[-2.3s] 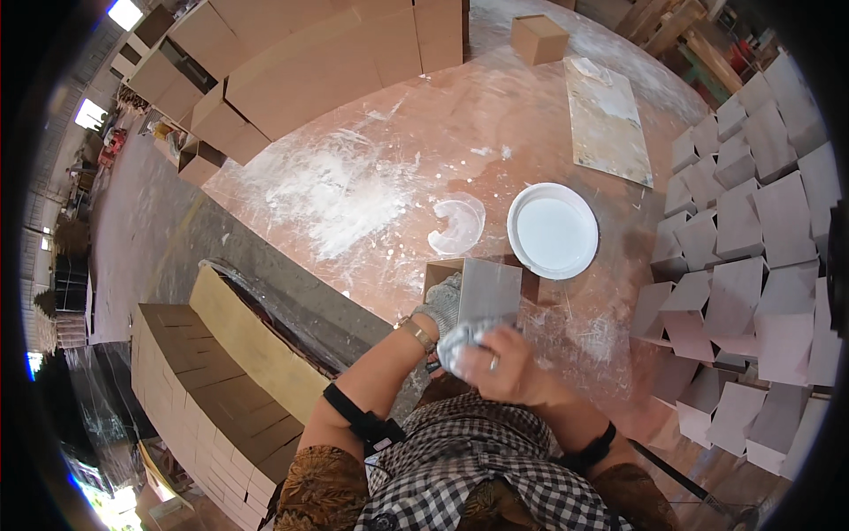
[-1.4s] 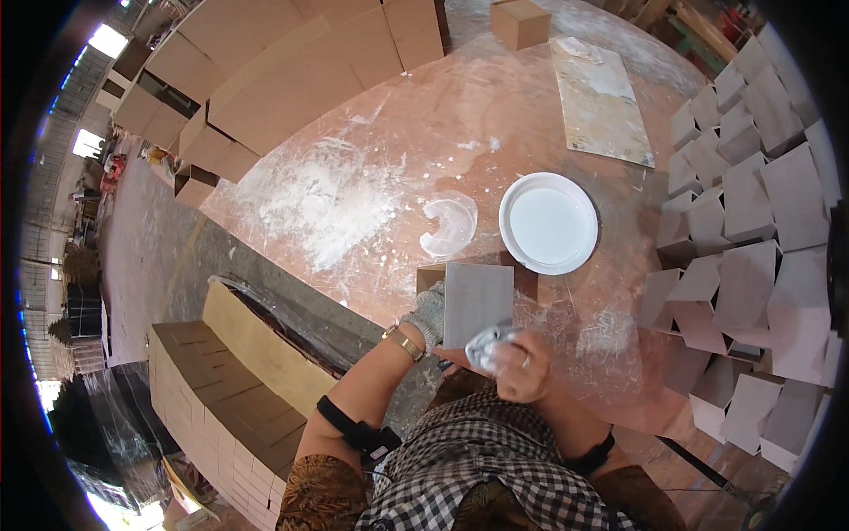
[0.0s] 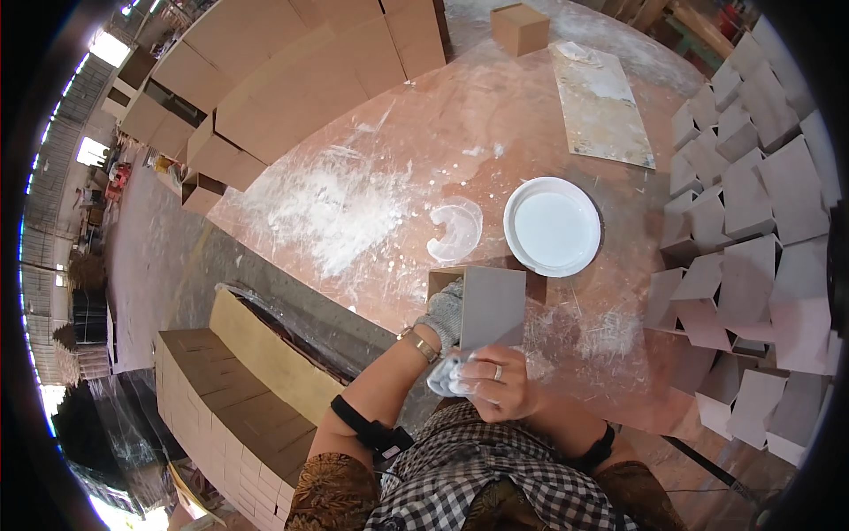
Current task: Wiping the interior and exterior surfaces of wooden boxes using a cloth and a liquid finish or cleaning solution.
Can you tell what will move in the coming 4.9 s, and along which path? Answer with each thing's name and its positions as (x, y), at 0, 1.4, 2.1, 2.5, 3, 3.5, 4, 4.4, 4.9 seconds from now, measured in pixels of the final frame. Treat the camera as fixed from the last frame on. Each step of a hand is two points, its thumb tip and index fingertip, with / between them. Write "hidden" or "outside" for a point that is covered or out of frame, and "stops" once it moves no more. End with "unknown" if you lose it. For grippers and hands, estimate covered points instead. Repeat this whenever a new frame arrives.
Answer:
open wooden box, partly coated white: (483, 305) (437, 320) (471, 290) (486, 296) stops
gray-blue wiping cloth: (450, 374) (595, 338) (562, 331) (576, 275) (564, 246) (581, 249) (506, 295) stops
left hand: (485, 317)/(481, 296) (461, 341)/(462, 298) (472, 298)/(475, 276) (492, 308)/(492, 282) (486, 307)/(486, 284) (490, 308)/(486, 284) (491, 307)/(486, 288) (497, 311)/(492, 288) (491, 311)/(484, 284)
right hand: (466, 385)/(460, 382) (635, 320)/(612, 303) (586, 321)/(568, 306) (585, 255)/(579, 243) (567, 243)/(565, 234) (583, 233)/(583, 221) (524, 283)/(516, 271) (533, 280)/(528, 263) (524, 324)/(515, 314)

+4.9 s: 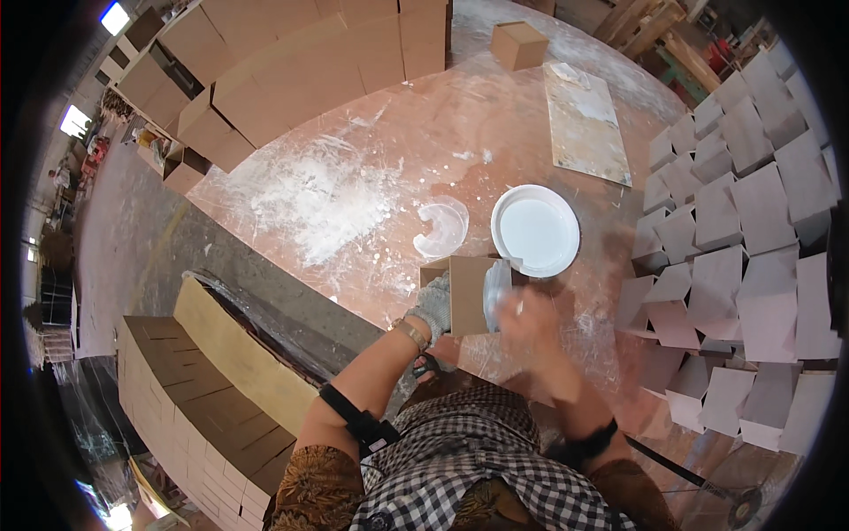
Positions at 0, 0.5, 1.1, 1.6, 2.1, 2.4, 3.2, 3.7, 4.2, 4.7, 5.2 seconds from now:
gray-blue wiping cloth: (497, 292) (479, 326) (476, 256) (471, 313) (469, 336) (471, 259) (509, 263) (513, 275) (536, 337) (479, 311) (447, 302)
left hand: (474, 307)/(467, 281) (477, 312)/(473, 287) (484, 301)/(485, 282) (486, 293)/(487, 280) (487, 298)/(492, 283) (482, 293)/(487, 278) (485, 303)/(486, 277) (486, 305)/(485, 274) (484, 308)/(484, 275) (475, 305)/(477, 285) (462, 321)/(472, 308)
right hand: (510, 319)/(502, 309) (482, 354)/(476, 348) (489, 286)/(475, 275) (487, 322)/(472, 312) (485, 337)/(471, 332) (488, 280)/(476, 269) (523, 272)/(514, 263) (524, 291)/(516, 280) (541, 350)/(535, 342) (491, 327)/(483, 318) (467, 313)/(456, 308)

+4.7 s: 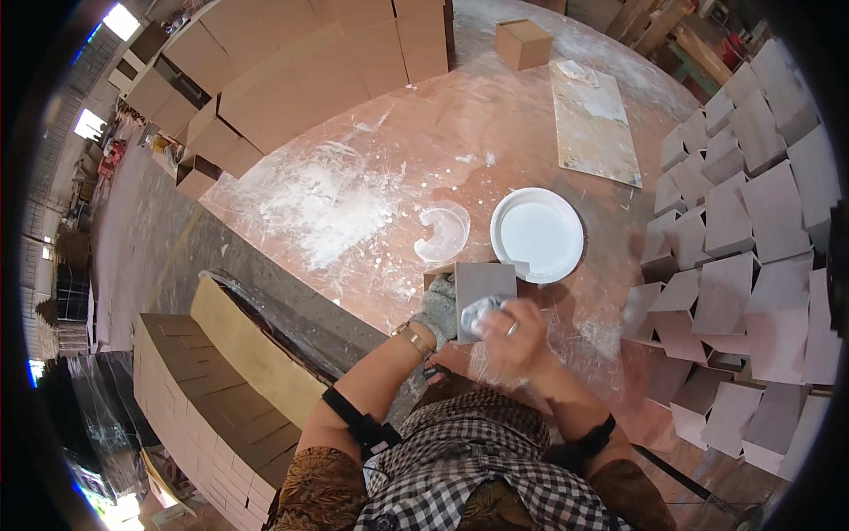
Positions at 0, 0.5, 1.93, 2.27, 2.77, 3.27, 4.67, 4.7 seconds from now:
open wooden box, partly coated white: (474, 292) (467, 293) (446, 337) (465, 308) (476, 313) (468, 302) (481, 299) (482, 299)
gray-blue wiping cloth: (479, 316) (445, 306) (563, 347) (542, 370) (552, 356) (517, 291) (481, 251) (473, 254)
left hand: (482, 309)/(485, 289) (471, 324)/(481, 312) (449, 344)/(450, 314) (463, 319)/(467, 302) (481, 317)/(487, 296) (475, 315)/(480, 309) (494, 309)/(488, 287) (494, 308)/(488, 286)
right hand: (490, 332)/(482, 323) (465, 317)/(454, 312) (582, 325)/(571, 306) (564, 354)/(549, 340) (565, 341)/(559, 321) (529, 291)/(523, 276) (491, 261)/(479, 256) (490, 259)/(479, 254)

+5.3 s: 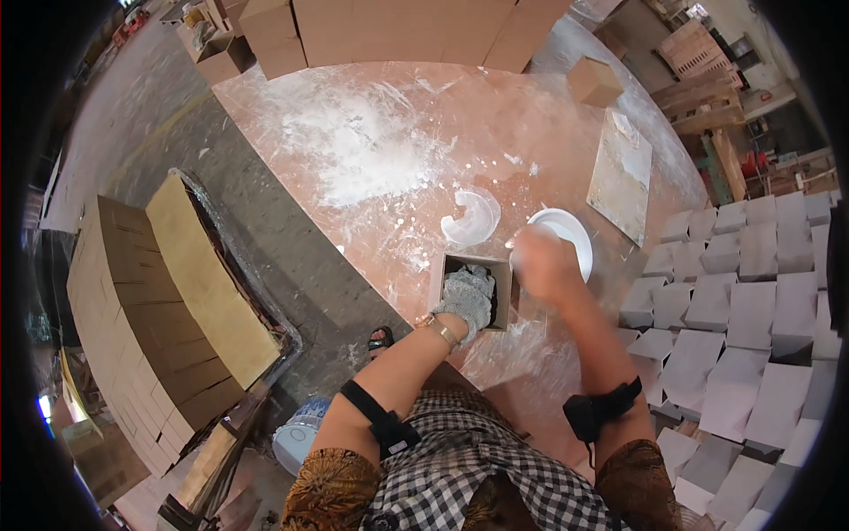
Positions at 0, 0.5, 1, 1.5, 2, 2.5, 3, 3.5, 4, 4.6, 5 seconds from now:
open wooden box, partly coated white: (475, 292) (469, 292) (471, 290) (482, 290) (478, 290) (468, 288) (435, 287) (443, 311) (446, 310) (446, 314) (455, 346)
gray-blue wiping cloth: (515, 250) (506, 272) (510, 291) (517, 266) (523, 269) (525, 369) (520, 383) (492, 283) (495, 339) (468, 399) (541, 334)
left hand: (480, 305)/(481, 283) (482, 304)/(482, 286) (482, 299)/(483, 284) (497, 297)/(492, 284) (489, 300)/(487, 285) (477, 299)/(479, 283) (438, 311)/(464, 284) (442, 334)/(462, 302) (446, 339)/(451, 315) (445, 334)/(459, 306) (458, 361)/(479, 346)
right hand: (523, 258)/(518, 247) (519, 285)/(513, 276) (521, 294)/(518, 285) (520, 268)/(518, 262) (526, 257)/(529, 251) (530, 367)/(533, 360) (526, 381)/(529, 373) (499, 279)/(503, 267) (492, 333)/(497, 322) (470, 388)/(471, 381) (554, 313)/(553, 303)

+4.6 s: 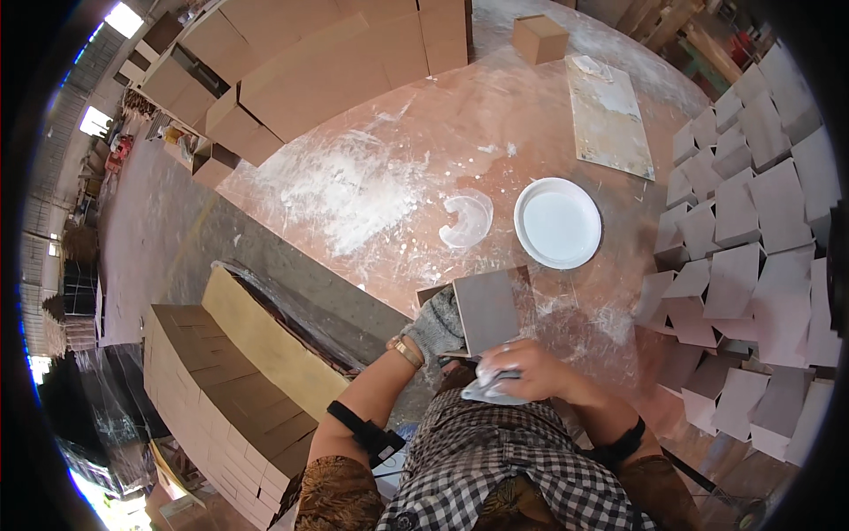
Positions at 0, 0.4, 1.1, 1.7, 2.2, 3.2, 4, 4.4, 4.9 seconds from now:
open wooden box, partly coated white: (474, 313) (492, 341) (513, 338) (508, 319) (468, 304) (480, 286) (491, 277) stops
gray-blue wiping cloth: (492, 389) (557, 308) (543, 346) (572, 286) (604, 336) (503, 329) (505, 317) (484, 352) (564, 358)
left hand: (476, 332)/(485, 302) (499, 355)/(516, 335) (526, 346)/(536, 336) (520, 329)/(527, 304) (485, 296)/(469, 270) (488, 278)/(494, 274) (487, 284)/(495, 282) (483, 281)/(499, 275) (488, 279)/(495, 274)
right hand: (492, 379)/(491, 372) (563, 283)/(560, 273) (560, 362)/(551, 354) (574, 299)/(574, 291) (610, 323)/(614, 312) (448, 331)/(450, 321) (493, 343)/(496, 331) (449, 334)/(454, 327) (573, 345)/(576, 327)

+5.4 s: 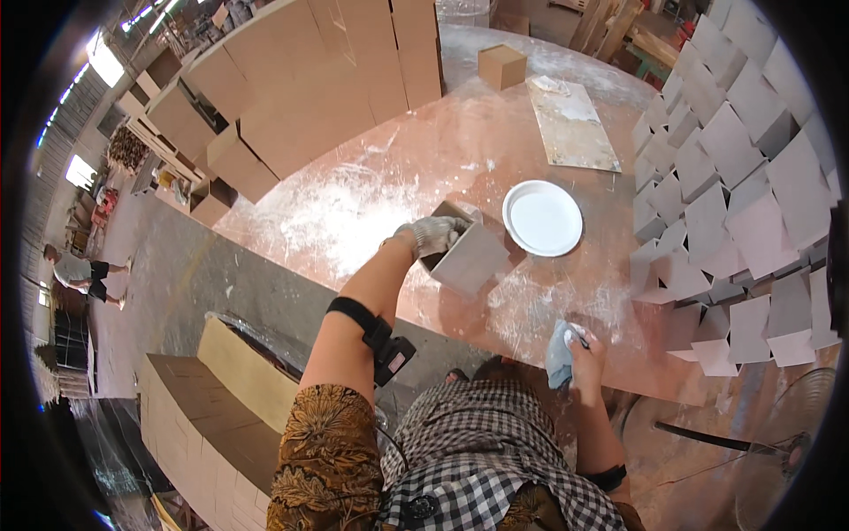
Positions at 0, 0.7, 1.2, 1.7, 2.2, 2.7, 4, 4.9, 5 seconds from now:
open wooden box, partly coated white: (460, 250) (467, 261) (466, 257) (483, 272) (484, 266) (475, 239) (461, 288) (484, 277) (480, 279)
gray-blue wiping cloth: (561, 353) (506, 257) (453, 329) (548, 318) (532, 283) (533, 263) (552, 295) (538, 301) (530, 283)
left hand: (457, 239)/(469, 238) (460, 251)/(465, 250) (461, 262)/(467, 250) (471, 262)/(480, 250) (466, 252)/(480, 247) (492, 263)/(482, 239) (475, 311)/(471, 265) (498, 290)/(488, 275) (497, 289)/(488, 276)
right hand: (568, 337)/(566, 327) (514, 251)/(514, 238) (465, 323)/(460, 316) (560, 315)/(571, 300) (546, 267)/(547, 253) (555, 248)/(554, 236) (565, 274)/(561, 260) (545, 298)/(540, 284) (534, 297)/(530, 283)

